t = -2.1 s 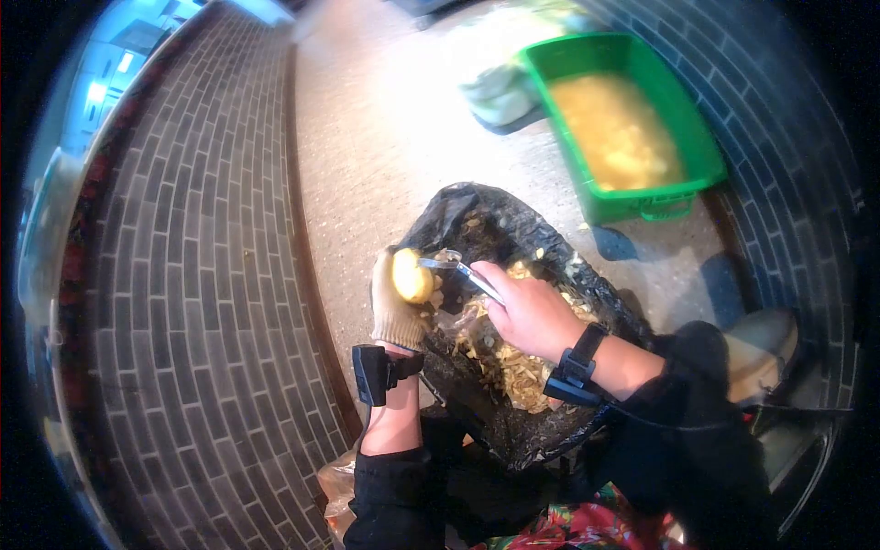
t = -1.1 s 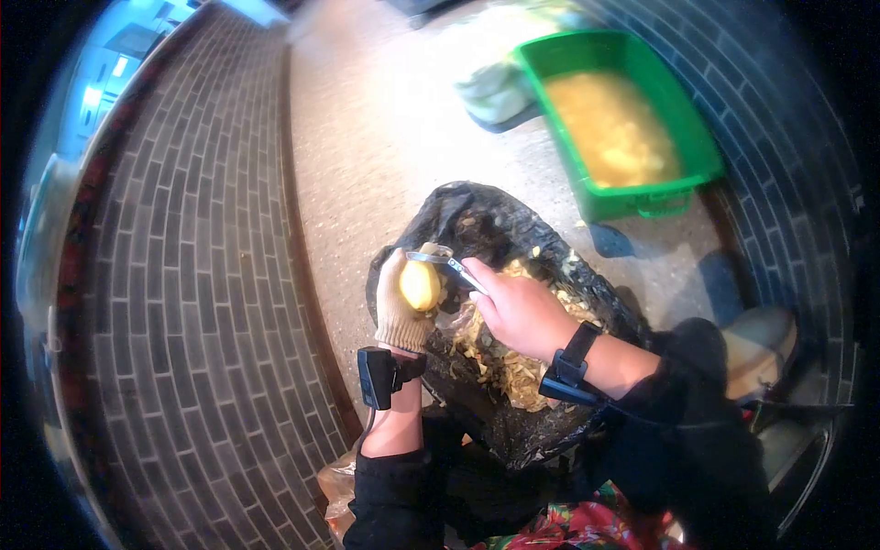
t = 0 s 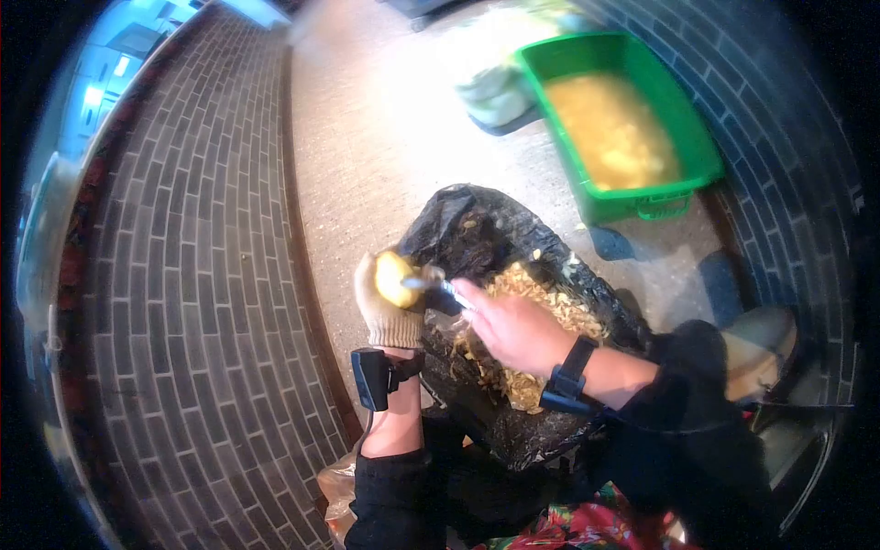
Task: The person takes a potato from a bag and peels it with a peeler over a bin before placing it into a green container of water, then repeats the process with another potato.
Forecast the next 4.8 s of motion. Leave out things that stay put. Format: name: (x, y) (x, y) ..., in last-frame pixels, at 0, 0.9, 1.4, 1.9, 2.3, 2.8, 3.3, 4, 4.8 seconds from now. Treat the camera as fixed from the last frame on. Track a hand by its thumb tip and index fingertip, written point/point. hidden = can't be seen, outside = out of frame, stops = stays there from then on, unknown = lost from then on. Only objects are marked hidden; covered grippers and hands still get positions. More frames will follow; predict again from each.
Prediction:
peeled yellow potato: (396, 279) (386, 278) (398, 304) (417, 292) (425, 277) (412, 278) (413, 274) (399, 275) (394, 282)
metal Y-shaped peeler: (451, 290) (451, 290) (448, 329) (453, 344) (464, 275) (450, 319) (463, 286) (457, 297) (452, 310)
left hand: (358, 256)/(393, 250) (349, 265)/(383, 253) (369, 299)/(398, 288) (383, 286)/(413, 279) (392, 262)/(414, 254) (399, 272)/(403, 260) (430, 271)/(413, 255) (369, 268)/(408, 252) (361, 270)/(395, 255)
right hand: (470, 314)/(459, 282) (470, 313)/(462, 284) (461, 365)/(460, 325) (466, 378)/(461, 347) (487, 313)/(484, 281) (464, 356)/(468, 313) (479, 320)/(475, 281) (472, 341)/(469, 295) (468, 353)/(468, 302)

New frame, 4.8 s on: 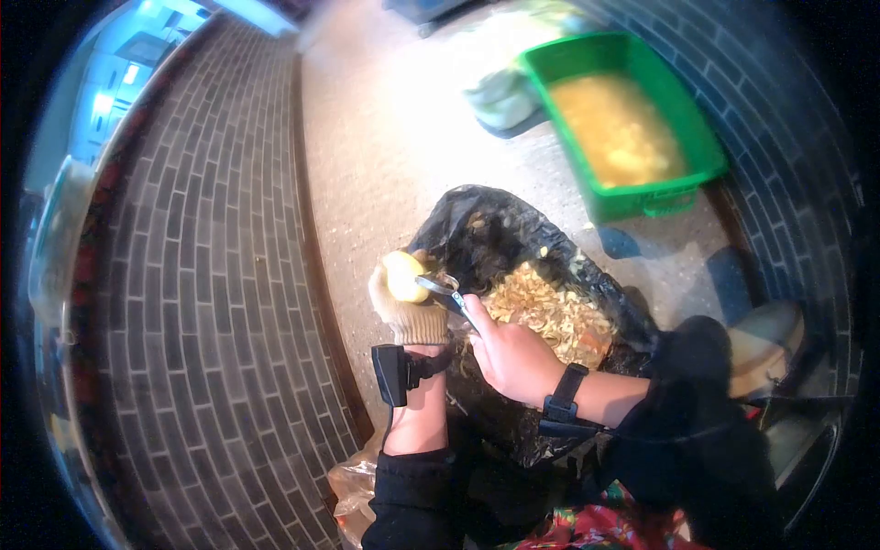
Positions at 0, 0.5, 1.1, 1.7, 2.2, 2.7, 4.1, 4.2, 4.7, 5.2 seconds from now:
peeled yellow potato: (404, 276) (405, 267) (426, 262) (430, 264) (431, 260) (410, 260) (413, 264) (415, 264) (436, 267) (438, 267)
metal Y-shaped peeler: (459, 301) (462, 289) (461, 307) (464, 311) (472, 290) (466, 294) (472, 293) (469, 297) (473, 318) (471, 319)
left hand: (373, 265)/(405, 250) (374, 263)/(408, 252) (394, 260)/(418, 255) (401, 258)/(418, 253) (406, 258)/(435, 253) (385, 256)/(417, 251) (359, 267)/(405, 244) (363, 268)/(404, 243) (375, 270)/(418, 246) (374, 273)/(418, 243)
right hand: (475, 343)/(474, 294) (479, 330)/(474, 294) (478, 348)/(476, 300) (477, 357)/(477, 307) (481, 346)/(491, 290) (488, 337)/(477, 293) (492, 300)/(494, 295) (494, 303)/(494, 298) (492, 326)/(490, 319) (495, 324)/(496, 322)

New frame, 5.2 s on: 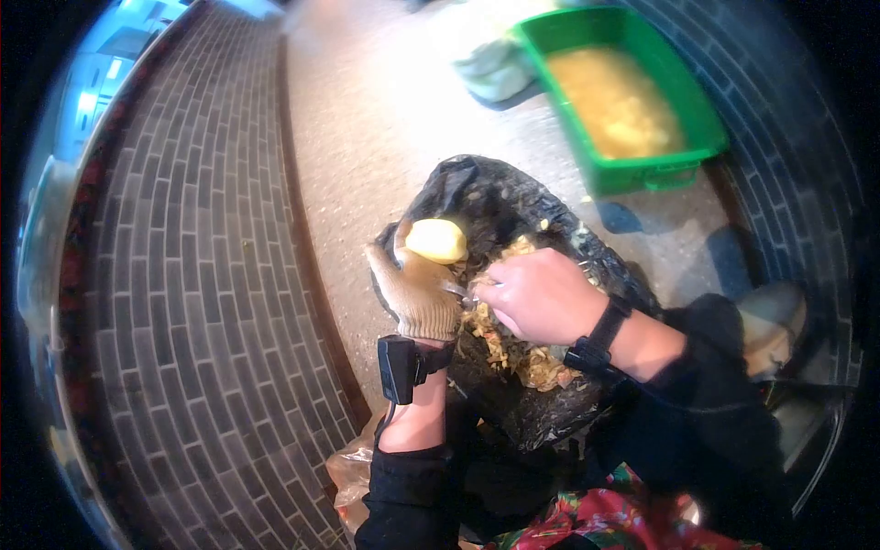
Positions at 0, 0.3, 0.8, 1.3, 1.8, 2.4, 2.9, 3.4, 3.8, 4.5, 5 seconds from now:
peeled yellow potato: (435, 241) (433, 238) (425, 240) (433, 239) (447, 242) (436, 234) (427, 273) (447, 270) (433, 273) (414, 263) (413, 259)
metal Y-shaped peeler: (473, 297) (479, 274) (474, 303) (480, 284) (475, 299) (486, 294) (489, 258) (495, 258) (500, 249) (584, 293) (580, 329)
left hand: (365, 249)/(411, 216) (359, 246)/(410, 212) (353, 252)/(407, 214) (358, 248)/(409, 211) (377, 245)/(427, 220) (358, 244)/(416, 210) (433, 240)/(430, 239) (471, 265)/(461, 255) (426, 245)/(435, 239) (393, 234)/(391, 228) (391, 253)/(385, 224)
right hand: (499, 301)/(501, 299) (503, 290)/(497, 283) (501, 313)/(504, 309) (503, 296)/(509, 291) (499, 308)/(502, 306) (507, 296)/(501, 292) (507, 263)/(503, 254) (515, 261)/(512, 256) (521, 255)/(513, 240) (615, 291)/(594, 287) (589, 340)/(579, 338)

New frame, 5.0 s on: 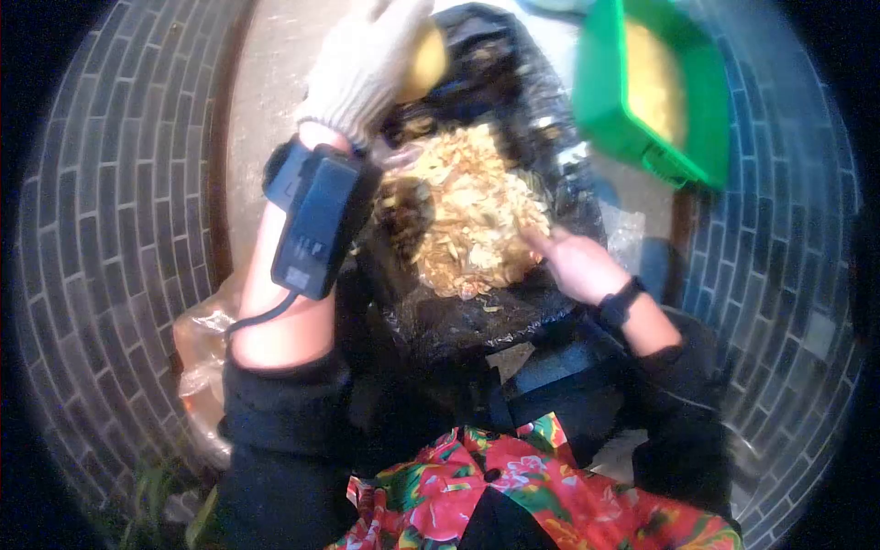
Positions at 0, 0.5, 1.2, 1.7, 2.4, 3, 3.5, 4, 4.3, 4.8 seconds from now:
peeled yellow potato: (419, 60) (417, 52) (483, 44) (504, 102) (512, 112) (500, 103) (518, 116) (500, 110) (495, 116) (488, 107)
metal Y-shaped peeler: (543, 249) (542, 259) (578, 107) (583, 116) (573, 113) (578, 108) (580, 117) (586, 121) (590, 139) (576, 125)
left hand: (394, 38)/outside (397, 12)/(390, 7) (514, 92)/(488, 29) (501, 125)/(522, 71) (517, 133)/(530, 88) (499, 118)/(525, 68) (519, 125)/(556, 54) (517, 131)/(527, 52) (514, 143)/(535, 79) (493, 138)/(500, 69)
right hand: (551, 265)/(536, 258) (564, 268)/(552, 260) (591, 135)/(592, 118) (577, 112)/(603, 140) (573, 110)/(574, 130) (583, 104)/(571, 117) (587, 118)/(583, 128) (591, 116)/(578, 133) (570, 139)/(574, 152) (577, 114)/(573, 128)

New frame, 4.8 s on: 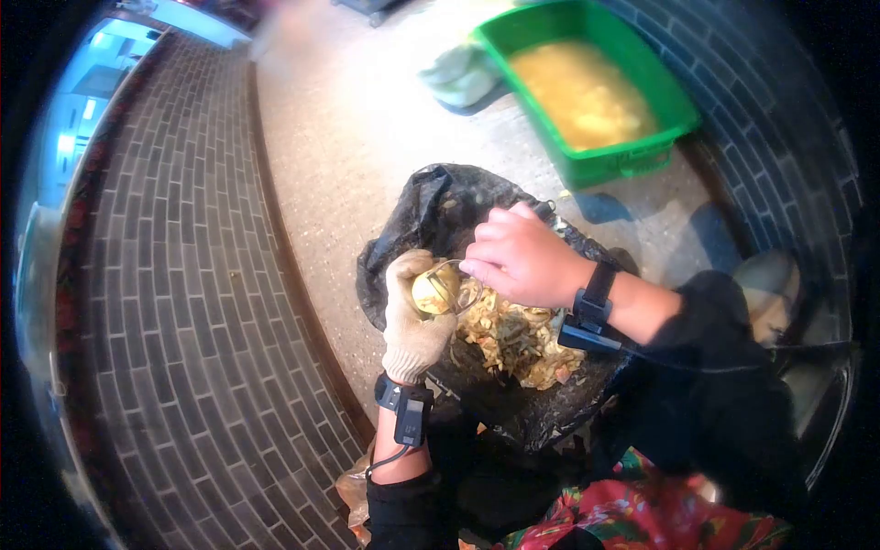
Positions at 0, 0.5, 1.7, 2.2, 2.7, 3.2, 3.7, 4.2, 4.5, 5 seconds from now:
peeled yellow potato: (436, 289) (439, 290) (441, 292) (434, 293) (460, 283) (463, 291) (470, 285) (460, 290) (451, 290) (453, 277)
metal Y-shaped peeler: (480, 268) (480, 265) (495, 234) (500, 230) (503, 246) (520, 246) (511, 243) (521, 218) (489, 267) (493, 247)
left hand: (455, 301)/(424, 264) (451, 299)/(432, 265) (458, 318)/(448, 267) (455, 317)/(430, 261) (472, 295)/(466, 258) (482, 304)/(463, 273) (480, 294)/(468, 261) (475, 304)/(465, 271) (459, 301)/(448, 271) (462, 287)/(452, 259)
right hand: (471, 266)/(484, 267) (470, 267)/(486, 267) (484, 239)/(500, 241) (492, 236)/(505, 239) (482, 269)/(500, 264) (504, 256)/(522, 259) (494, 264)/(510, 260) (506, 232)/(521, 232) (475, 282)/(490, 274) (476, 264)/(493, 259)

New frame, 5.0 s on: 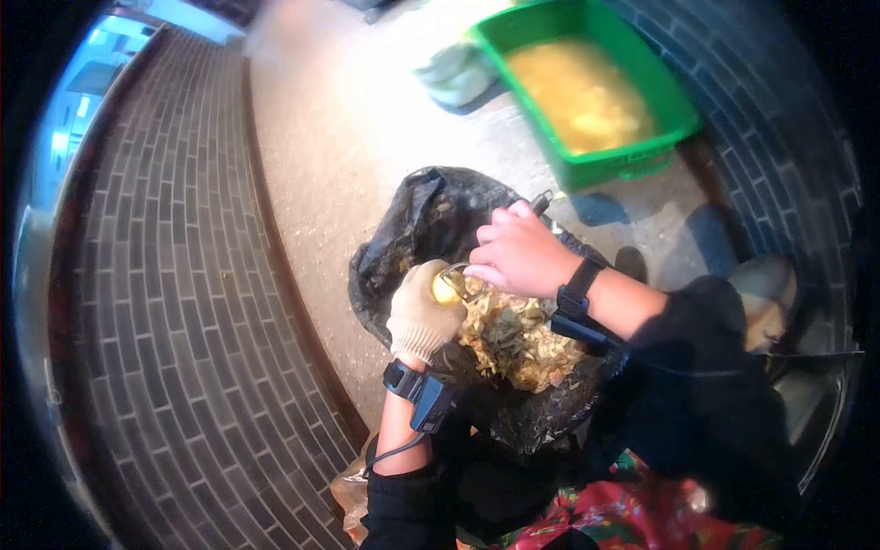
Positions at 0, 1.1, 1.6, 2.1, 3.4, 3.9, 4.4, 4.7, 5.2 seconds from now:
peeled yellow potato: (447, 286) (464, 276) (460, 283) (452, 294) (444, 284) (548, 317) (543, 372) (529, 397) (616, 205)
metal Y-shaped peeler: (488, 256) (517, 215) (496, 244) (514, 231) (530, 296) (546, 355) (556, 400) (560, 421) (631, 241)
left hand: (457, 295)/(447, 267) (472, 291)/(463, 253) (466, 300)/(456, 268) (471, 312)/(462, 274) (435, 287)/(422, 265) (538, 296)/(527, 274) (522, 338)/(511, 328) (520, 385)/(517, 368) (531, 394)/(508, 369)
right hand: (471, 274)/(488, 269) (501, 227)/(514, 228) (480, 262)/(496, 258) (499, 243)/(514, 245) (521, 302)/(546, 296) (498, 487)/(506, 464) (522, 442)/(523, 425) (538, 412)/(539, 406) (618, 216)/(609, 221)

